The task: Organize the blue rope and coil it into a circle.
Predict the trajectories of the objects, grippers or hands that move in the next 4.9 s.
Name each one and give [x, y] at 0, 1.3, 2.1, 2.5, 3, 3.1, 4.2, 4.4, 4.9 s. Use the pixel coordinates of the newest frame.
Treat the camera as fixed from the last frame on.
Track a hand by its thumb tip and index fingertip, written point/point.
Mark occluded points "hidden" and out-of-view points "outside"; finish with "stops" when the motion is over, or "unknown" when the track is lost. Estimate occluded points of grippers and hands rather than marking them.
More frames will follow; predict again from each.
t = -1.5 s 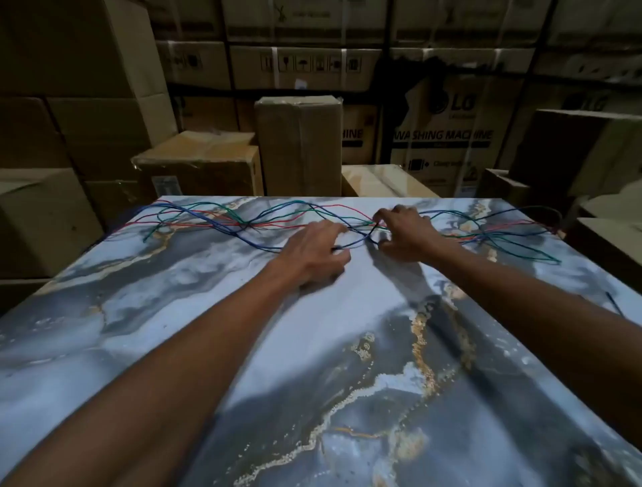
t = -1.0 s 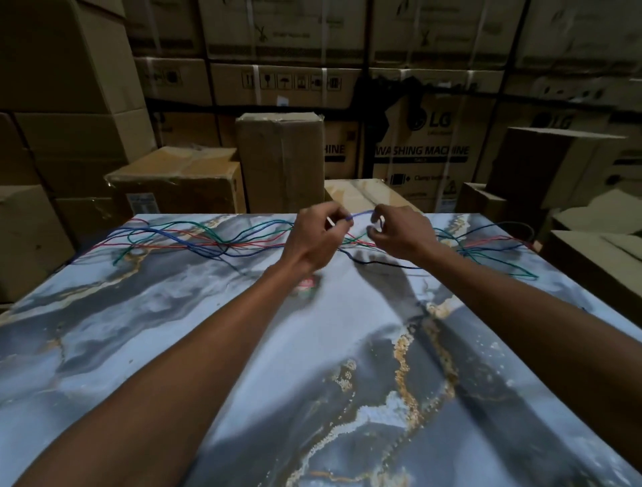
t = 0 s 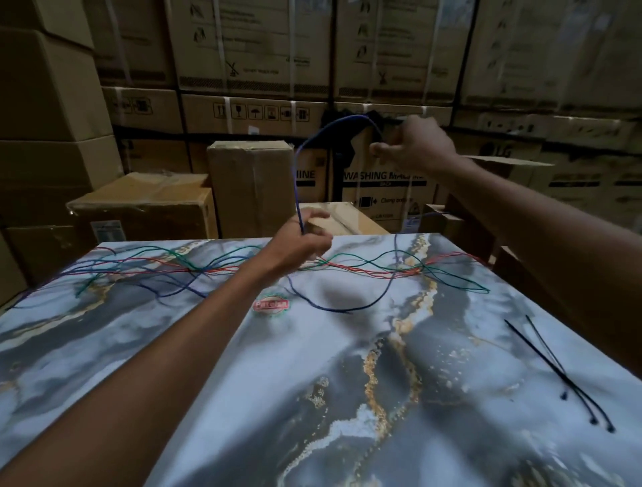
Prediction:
blue rope: [311, 141] [251, 326] [265, 270] [288, 259] [281, 231] [273, 261] [289, 235] [319, 236] [332, 296]
left hand: [329, 244]/[332, 219] [309, 298]/[315, 295] [234, 285]/[230, 298] [292, 266]/[290, 278] [246, 292]/[232, 312] [262, 291]/[249, 312] [260, 279]/[248, 270] [211, 301]/[202, 306] [261, 237]/[257, 268]
right hand: [373, 146]/[382, 154] [306, 262]/[302, 259] [379, 269]/[375, 238] [302, 257]/[293, 260] [367, 273]/[359, 229] [339, 288]/[330, 217] [306, 238]/[312, 252] [353, 234]/[362, 243] [264, 266]/[263, 264]

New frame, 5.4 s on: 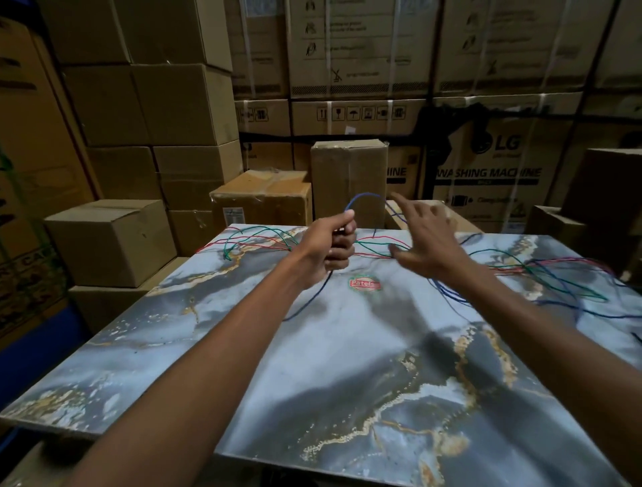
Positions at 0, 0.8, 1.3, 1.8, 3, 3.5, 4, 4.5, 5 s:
blue rope: [447, 293] [436, 271] [437, 226] [433, 255] [368, 218] [383, 207] [358, 247] [375, 259] [367, 237]
left hand: [352, 216]/[346, 231] [348, 245]/[336, 262] [319, 190]/[325, 195] [339, 210]/[358, 226] [339, 216]/[336, 229] [354, 235]/[342, 251] [345, 225]/[332, 242] [349, 235]/[344, 247] [345, 227]/[339, 238]
right hand: [392, 248]/[393, 203] [418, 205]/[415, 215] [373, 235]/[372, 235] [351, 282]/[343, 283] [385, 222]/[385, 234] [426, 178]/[417, 180] [375, 235]/[364, 185] [361, 225]/[355, 229] [389, 208]/[393, 224]

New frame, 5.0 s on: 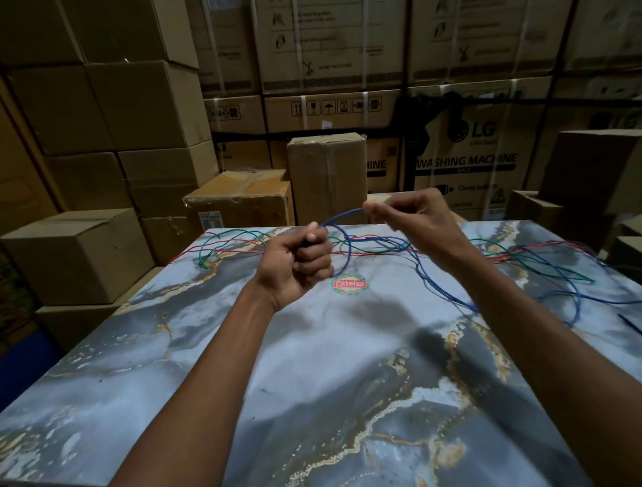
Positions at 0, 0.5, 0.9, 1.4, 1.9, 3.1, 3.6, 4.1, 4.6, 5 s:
blue rope: [346, 236] [326, 217] [306, 237] [346, 308] [322, 231] [299, 275] [406, 300] [306, 242] [305, 227] [312, 216]
left hand: [322, 227]/[315, 240] [301, 217]/[296, 223] [245, 221]/[252, 211] [305, 223]/[325, 231] [300, 221]/[292, 237] [297, 219]/[314, 231] [330, 249]/[340, 273] [285, 224]/[276, 243] [280, 205]/[278, 218] [293, 199]/[291, 209]
right hand: [367, 203]/[372, 221] [368, 225]/[366, 236] [357, 263]/[339, 251] [322, 252]/[304, 254] [350, 216]/[384, 230] [327, 287]/[315, 286] [338, 251]/[336, 251] [371, 247]/[374, 254] [327, 235]/[332, 226] [313, 225]/[312, 229]

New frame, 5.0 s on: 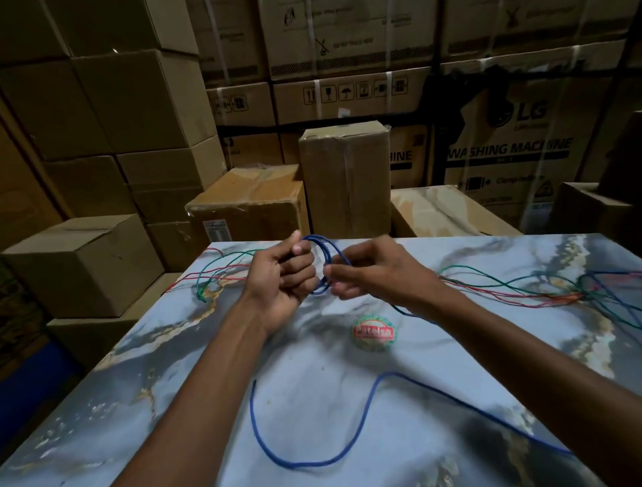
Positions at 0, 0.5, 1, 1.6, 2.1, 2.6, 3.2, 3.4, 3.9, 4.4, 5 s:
blue rope: [324, 256] [345, 239] [380, 171] [321, 198] [287, 218] [343, 245] [387, 212] [391, 214] [404, 239] [330, 184] [313, 193]
left hand: [300, 234]/[297, 251] [322, 220]/[325, 234] [351, 147]/[354, 171] [290, 180]/[288, 183] [261, 204]/[264, 195] [364, 227]/[386, 242] [353, 203]/[354, 207] [358, 201]/[358, 203] [372, 206]/[377, 217] [298, 182]/[297, 170] [279, 181]/[299, 175]
right hand: [326, 270]/[325, 271] [347, 264]/[338, 248] [384, 131]/[388, 154] [453, 204]/[451, 208] [424, 292]/[386, 272] [359, 229]/[345, 240] [391, 209]/[390, 223] [396, 222]/[397, 241] [452, 174]/[467, 210] [443, 212]/[430, 242] [416, 218]/[390, 228]

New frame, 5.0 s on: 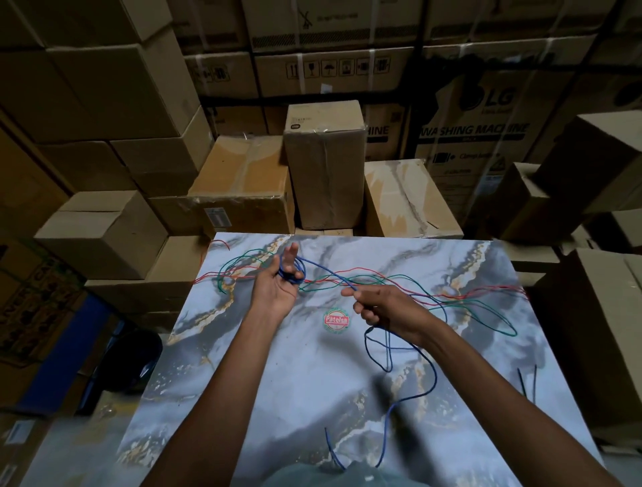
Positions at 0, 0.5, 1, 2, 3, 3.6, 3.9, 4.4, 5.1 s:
blue rope: [300, 269] [307, 279] [331, 305] [336, 300] [311, 278] [292, 274] [299, 276] [327, 312] [329, 309]
left hand: [279, 256]/[291, 248] [305, 261]/[317, 257] [338, 300]/[345, 310] [323, 280]/[320, 294] [295, 261]/[295, 272] [269, 262]/[277, 264] [278, 263]/[291, 263] [328, 288]/[337, 307] [316, 288]/[314, 307]
right hand: [356, 296]/[343, 296] [348, 327]/[349, 333] [342, 297]/[347, 299] [367, 287]/[375, 295] [359, 261]/[352, 274] [351, 318]/[343, 306] [346, 324]/[336, 324] [331, 304]/[327, 310] [364, 321]/[367, 315]

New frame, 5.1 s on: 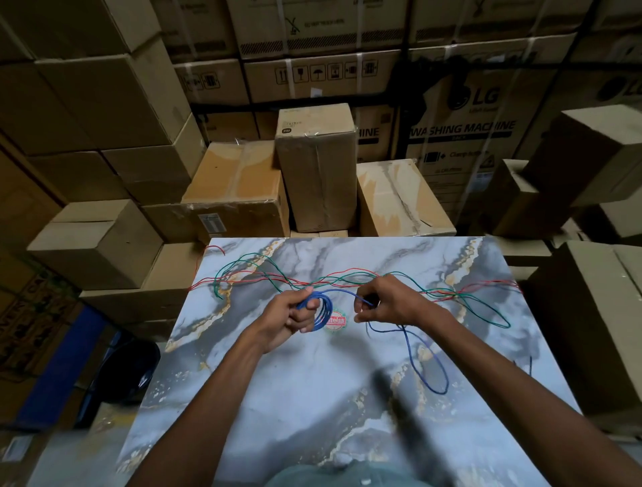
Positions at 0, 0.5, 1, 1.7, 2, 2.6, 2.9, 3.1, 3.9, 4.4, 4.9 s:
blue rope: [325, 309] [273, 277] [293, 297] [312, 349] [308, 360] [352, 332] [346, 318] [346, 313] [297, 295] [299, 278] [278, 275]
left hand: [311, 288]/[310, 307] [252, 261]/[252, 274] [280, 277]/[278, 294] [315, 333]/[293, 349] [312, 346]/[289, 355] [293, 358]/[278, 373] [260, 329]/[248, 347] [237, 316]/[233, 331] [289, 274]/[285, 295] [275, 263]/[283, 269] [254, 265]/[272, 259]
right hand: [361, 319]/[363, 313] [380, 305]/[391, 320] [366, 331]/[374, 309] [347, 384]/[355, 388] [339, 400]/[351, 394] [379, 290]/[368, 285] [435, 294]/[431, 294] [435, 312]/[433, 313] [326, 277]/[321, 292] [341, 286]/[342, 295] [328, 320]/[319, 315]

